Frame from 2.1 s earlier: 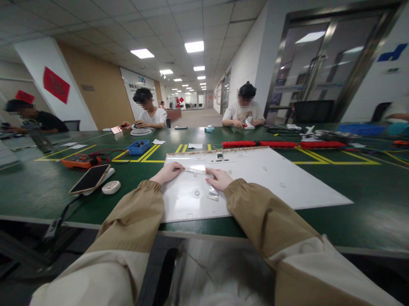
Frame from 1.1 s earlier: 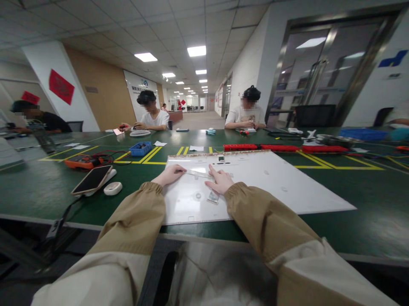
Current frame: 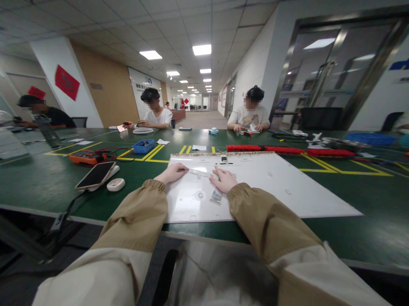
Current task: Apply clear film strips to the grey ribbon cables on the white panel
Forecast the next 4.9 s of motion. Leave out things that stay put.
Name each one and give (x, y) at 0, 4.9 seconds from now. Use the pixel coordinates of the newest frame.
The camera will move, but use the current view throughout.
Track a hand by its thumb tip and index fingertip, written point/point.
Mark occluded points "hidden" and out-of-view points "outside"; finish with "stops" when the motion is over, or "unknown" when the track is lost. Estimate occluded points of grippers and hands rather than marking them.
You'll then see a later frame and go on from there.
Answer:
left hand: (187, 171)/(189, 171) (178, 158)/(176, 152)

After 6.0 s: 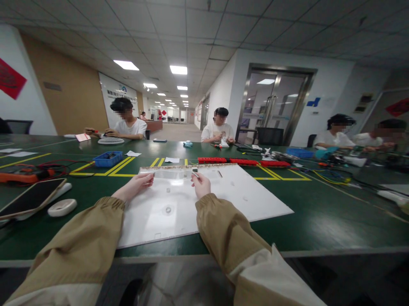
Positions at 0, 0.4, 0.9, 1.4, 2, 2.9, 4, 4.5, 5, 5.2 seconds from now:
left hand: (153, 176)/(154, 178) (155, 178)/(157, 177) (154, 176)/(154, 170) (142, 165)/(152, 169) (155, 176)/(160, 176) (155, 171)/(155, 177) (155, 177)/(156, 177) (155, 174)/(155, 176) (149, 171)/(150, 172) (149, 170)/(150, 170)

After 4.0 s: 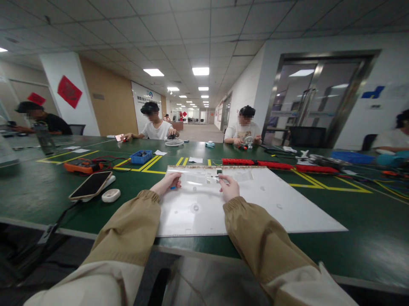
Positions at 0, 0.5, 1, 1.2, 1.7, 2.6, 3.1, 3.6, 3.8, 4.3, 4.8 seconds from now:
left hand: (182, 176)/(184, 176) (183, 173)/(182, 175) (178, 170)/(178, 170) (178, 169)/(178, 169) (177, 172)/(179, 169) (175, 173)/(176, 170) (177, 173)/(178, 170) (180, 177)/(180, 173) (181, 177)/(180, 174) (181, 173)/(181, 171) (184, 182)/(188, 168)

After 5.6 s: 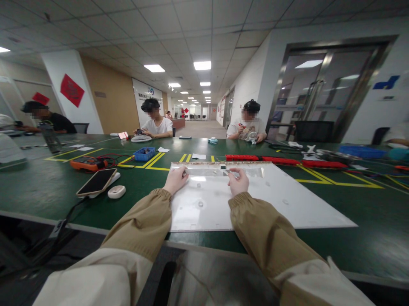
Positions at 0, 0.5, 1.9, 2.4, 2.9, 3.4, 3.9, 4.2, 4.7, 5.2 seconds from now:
grey flat ribbon cable: (217, 173) (218, 172) (215, 172) (205, 178) (210, 178) stops
left hand: (186, 175)/(188, 172) (185, 170)/(186, 165) (188, 169)/(184, 176) (179, 164)/(180, 170) (185, 166)/(185, 168) (189, 171)/(187, 167) (189, 171)/(189, 169) (186, 168)/(187, 167) stops
right hand: (230, 174)/(229, 171) (231, 174)/(231, 170) (228, 175)/(226, 175) (212, 182)/(214, 183) (220, 178)/(222, 164) (223, 174)/(223, 176) (222, 174)/(221, 175) (224, 174)/(221, 176) (224, 184)/(216, 179) (222, 186)/(215, 183)

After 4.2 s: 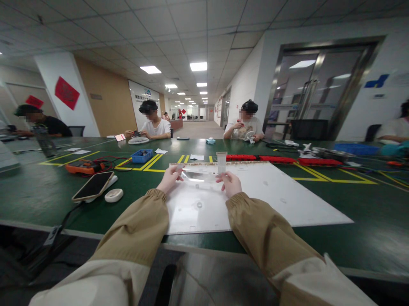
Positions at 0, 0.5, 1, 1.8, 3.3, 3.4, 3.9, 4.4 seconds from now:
grey flat ribbon cable: (208, 178) (208, 181) (209, 180) (207, 185) (209, 187) stops
left hand: (184, 170)/(185, 168) (185, 170)/(187, 174) (184, 170)/(185, 174) (189, 181)/(192, 180) (207, 192)/(210, 195) (208, 192)/(210, 195) (207, 192)/(210, 195) (207, 193)/(212, 191)
right hand: (222, 174)/(219, 176) (222, 184)/(214, 180) (220, 186)/(214, 184) (213, 186)/(211, 185) stops

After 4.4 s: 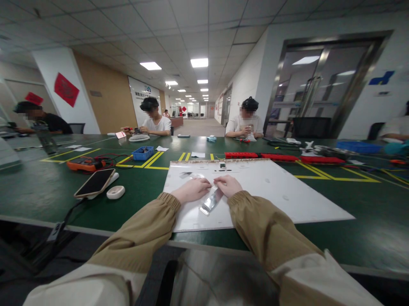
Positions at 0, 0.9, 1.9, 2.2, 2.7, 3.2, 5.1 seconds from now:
left hand: (209, 190)/(213, 188) (207, 190)/(210, 190) (207, 189)/(211, 185) (207, 188)/(212, 180) (208, 190)/(213, 189) (210, 189)/(211, 189) unknown

